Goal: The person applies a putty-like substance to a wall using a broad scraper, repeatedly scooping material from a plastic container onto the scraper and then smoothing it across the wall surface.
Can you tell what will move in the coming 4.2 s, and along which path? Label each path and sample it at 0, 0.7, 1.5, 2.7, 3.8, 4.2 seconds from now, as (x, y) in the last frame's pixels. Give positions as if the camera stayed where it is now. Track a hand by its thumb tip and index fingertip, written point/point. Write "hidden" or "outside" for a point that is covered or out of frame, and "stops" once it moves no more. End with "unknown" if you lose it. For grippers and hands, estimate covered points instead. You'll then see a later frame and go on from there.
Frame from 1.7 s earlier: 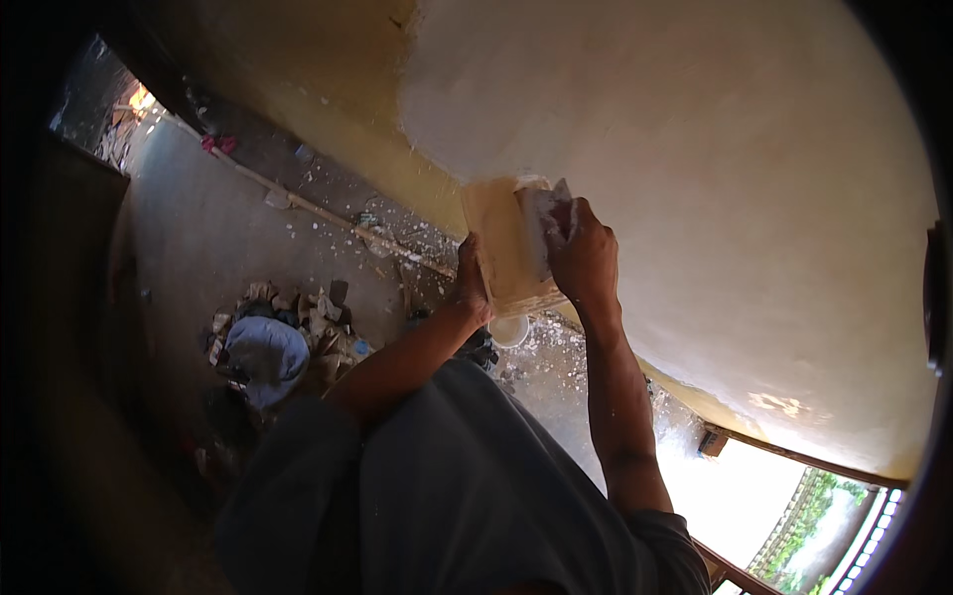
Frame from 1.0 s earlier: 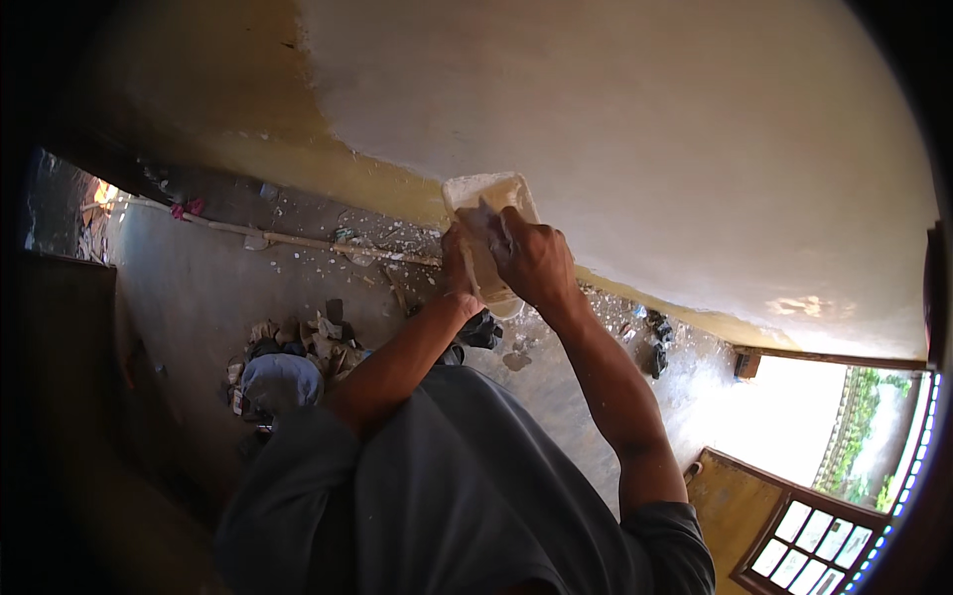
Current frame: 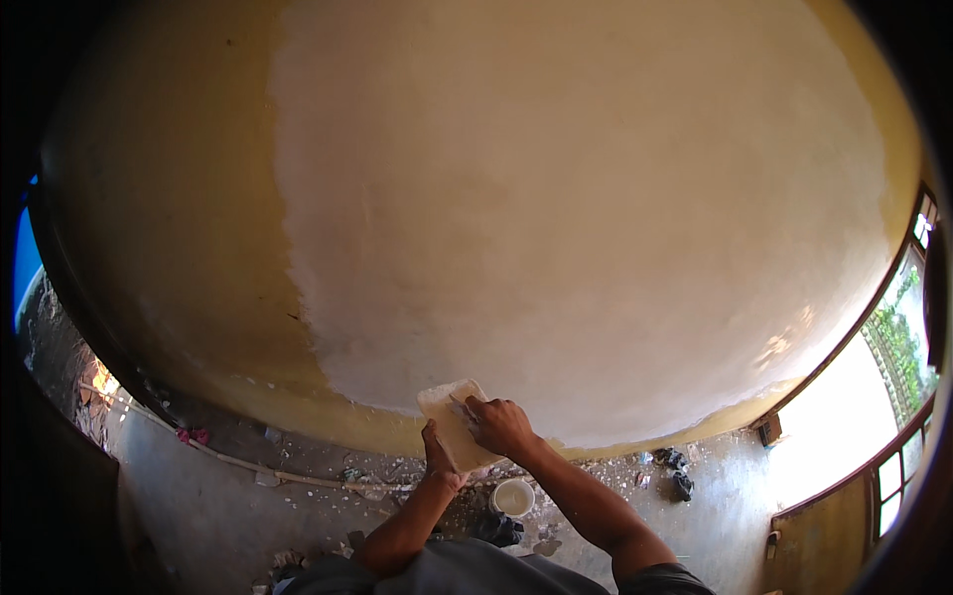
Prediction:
rectangular plastic putty container: (460, 425) (484, 413) (487, 414) (479, 395) (488, 389) (491, 387)
broad putty scraper: (466, 415) (484, 397) (482, 405) (487, 364) (494, 373) (466, 397)
left hand: (431, 418)/(463, 405) (447, 393)/(483, 386) (444, 396)/(490, 393) (437, 383)/(480, 370) (451, 372)/(491, 365) (451, 378)/(489, 368)
right hand: (475, 422)/(474, 408) (491, 398)/(498, 386) (485, 412)/(490, 402) (492, 370)/(496, 364) (497, 378)/(505, 365) (466, 401)/(474, 390)

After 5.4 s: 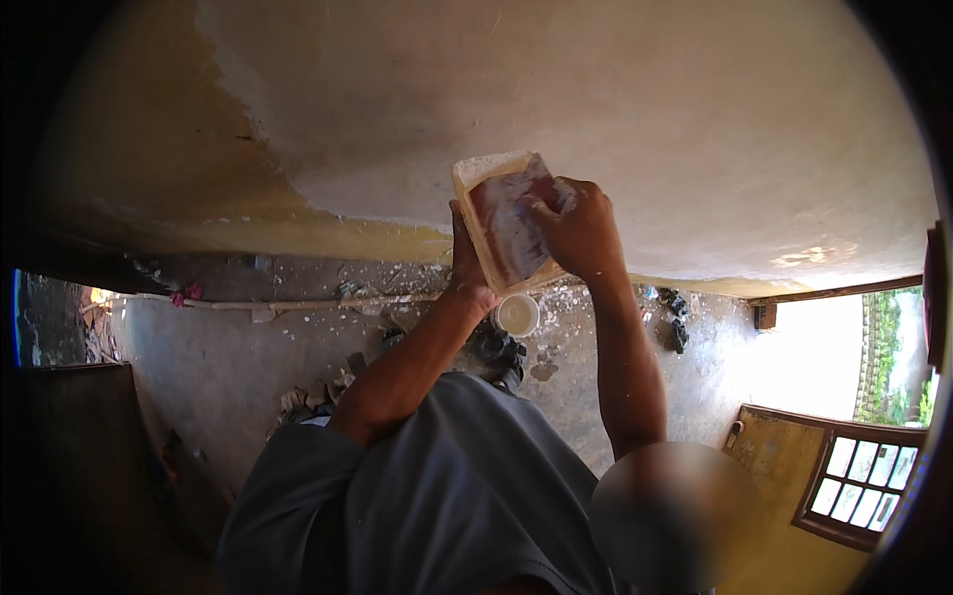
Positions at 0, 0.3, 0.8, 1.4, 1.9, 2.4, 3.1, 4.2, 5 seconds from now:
rectangular plastic putty container: (508, 222) (497, 223) (490, 219) (499, 225) (497, 234) (493, 234) (494, 236) (507, 234) (507, 235)
broad putty scraper: (515, 214) (508, 210) (484, 230) (485, 218) (506, 212) (492, 225) (501, 225) (543, 213) (517, 217)
left hand: (452, 190)/(515, 177) (441, 198)/(507, 183) (426, 205)/(489, 191) (440, 210)/(497, 198) (441, 206)/(501, 191) (440, 208)/(497, 191) (439, 209)/(500, 194) (452, 205)/(510, 192) (457, 207)/(512, 196)
right hand: (531, 204)/(540, 195) (524, 205)/(534, 197) (496, 253)/(511, 236) (494, 229)/(508, 216) (509, 213)/(526, 194) (498, 229)/(512, 204) (510, 227)/(526, 208) (540, 212)/(557, 197) (522, 214)/(536, 198)

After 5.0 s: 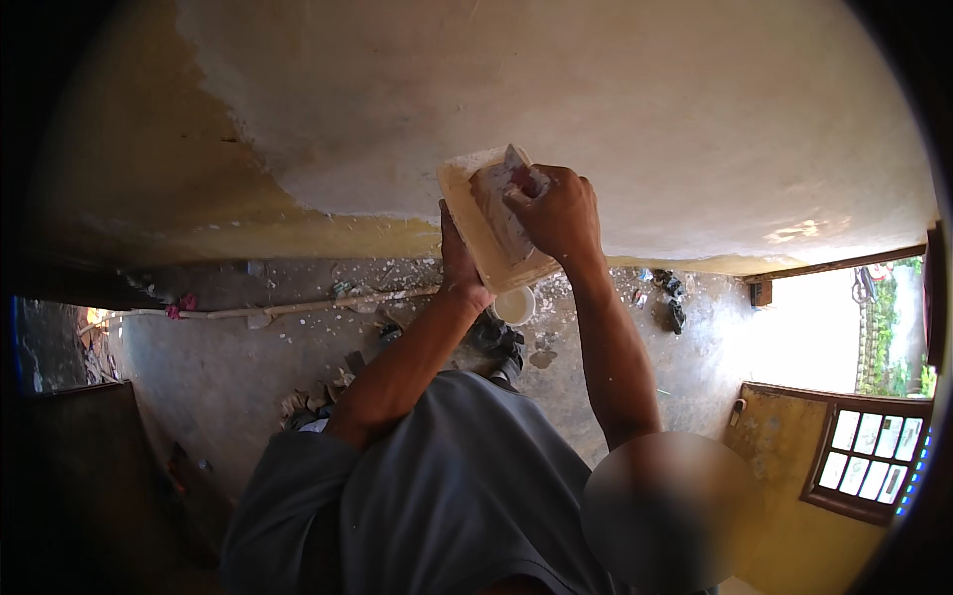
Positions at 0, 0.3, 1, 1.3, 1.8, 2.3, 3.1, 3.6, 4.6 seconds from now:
rectangular plastic putty container: (497, 219) (500, 219) (502, 222) (499, 221) (499, 222) (505, 222) (505, 238) (503, 226) (497, 225)
broad putty scraper: (506, 199) (523, 195) (505, 207) (513, 204) (531, 195) (544, 196) (536, 205) (539, 199) (503, 211)
left hand: (446, 193)/(501, 179) (451, 194)/(500, 177) (449, 195)/(500, 178) (446, 197)/(499, 181) (444, 199)/(496, 185) (445, 204)/(498, 193) (453, 213)/(503, 206) (440, 206)/(496, 193) (438, 202)/(501, 185)
right hand: (511, 196)/(525, 180) (527, 194)/(543, 179) (515, 201)/(527, 182) (521, 202)/(537, 188) (533, 203)/(547, 194) (546, 191)/(559, 178) (533, 210)/(548, 196) (540, 205)/(558, 188) (510, 212)/(530, 192)

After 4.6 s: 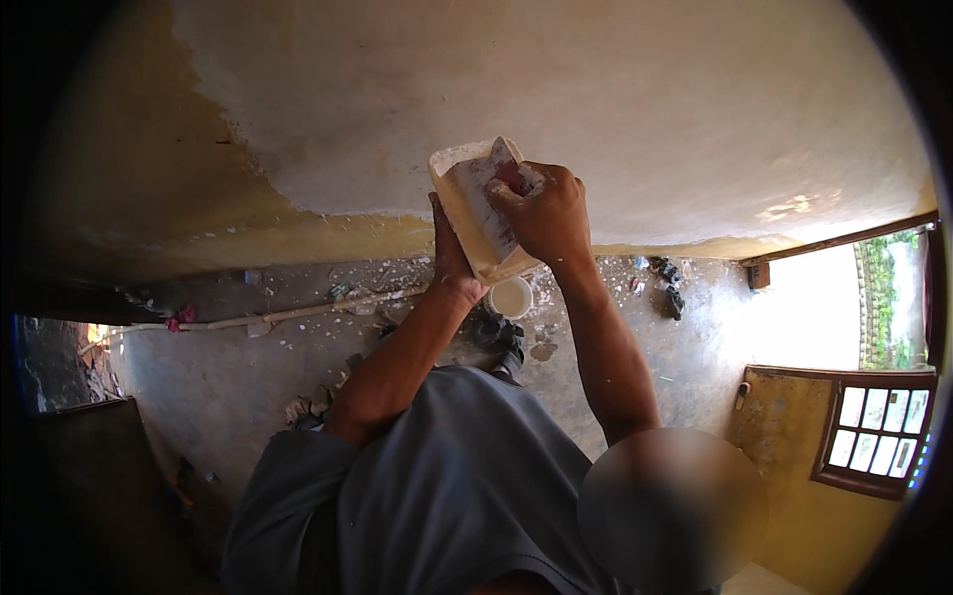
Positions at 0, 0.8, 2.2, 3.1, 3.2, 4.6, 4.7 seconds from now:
rectangular plastic putty container: (485, 208) (475, 206) (476, 205) (475, 199) stops
broad putty scraper: (490, 192) (470, 200) (465, 189) (461, 190) (462, 187) (470, 192) (472, 193)
left hand: (426, 189)/(487, 170) (431, 189)/(475, 172) (422, 191)/(471, 169) (421, 187)/(469, 166) (423, 186)/(470, 165) stops
right hand: (496, 192)/(515, 173) (476, 201)/(492, 183) (466, 201)/(480, 183) (465, 203)/(481, 187) (467, 199)/(483, 186) (490, 177)/(499, 171) (488, 177)/(502, 170)

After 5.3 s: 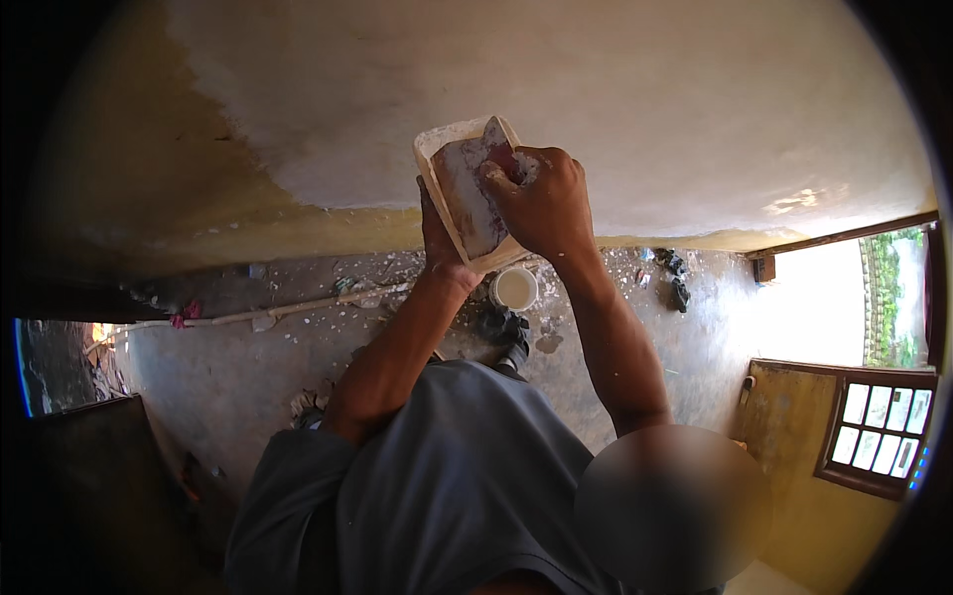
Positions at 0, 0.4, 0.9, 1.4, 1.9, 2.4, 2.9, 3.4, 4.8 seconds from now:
broad putty scraper: (476, 186) (480, 184) (512, 176) (479, 191) (483, 196) (479, 200) (470, 197) (496, 181) (516, 164)
left hand: (426, 169)/(484, 149) (425, 169)/(479, 150) (419, 177)/(473, 157) (439, 181)/(485, 158) (435, 185)/(486, 162) (435, 188)/(479, 166) (435, 185)/(481, 162) (433, 185)/(481, 165) (430, 175)/(487, 157)
right hand: (497, 164)/(511, 157) (493, 174)/(505, 161) (515, 168)/(533, 154) (487, 185)/(501, 170) (494, 190)/(508, 169) (494, 190)/(506, 174) (486, 193)/(498, 173) (502, 187)/(514, 163) (536, 169)/(542, 149)

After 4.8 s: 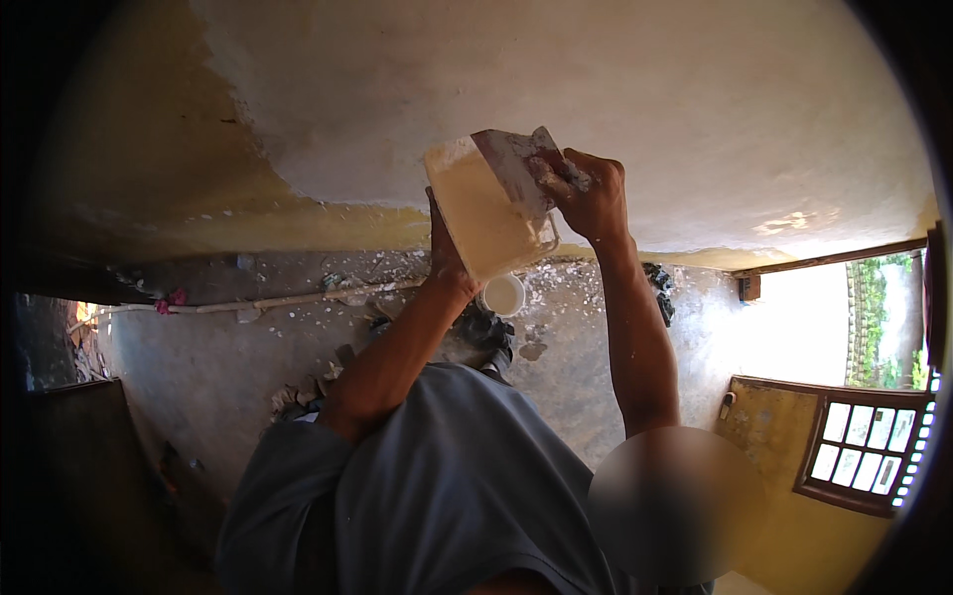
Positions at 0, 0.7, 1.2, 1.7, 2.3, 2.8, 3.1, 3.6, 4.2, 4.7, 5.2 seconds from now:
broad putty scraper: (523, 170) (516, 176) (504, 162) (498, 246) (550, 250) (541, 223) (530, 222) (532, 172) (494, 187) (496, 188) (535, 179)
right hand: (542, 177)/(549, 157) (522, 186)/(533, 174) (518, 184)/(532, 174) (513, 267)/(530, 235) (562, 255)/(584, 237) (549, 231)/(579, 204) (526, 222)/(561, 203) (538, 168)/(557, 168) (506, 185)/(522, 174) (505, 190)/(523, 182) (541, 178)/(556, 169)

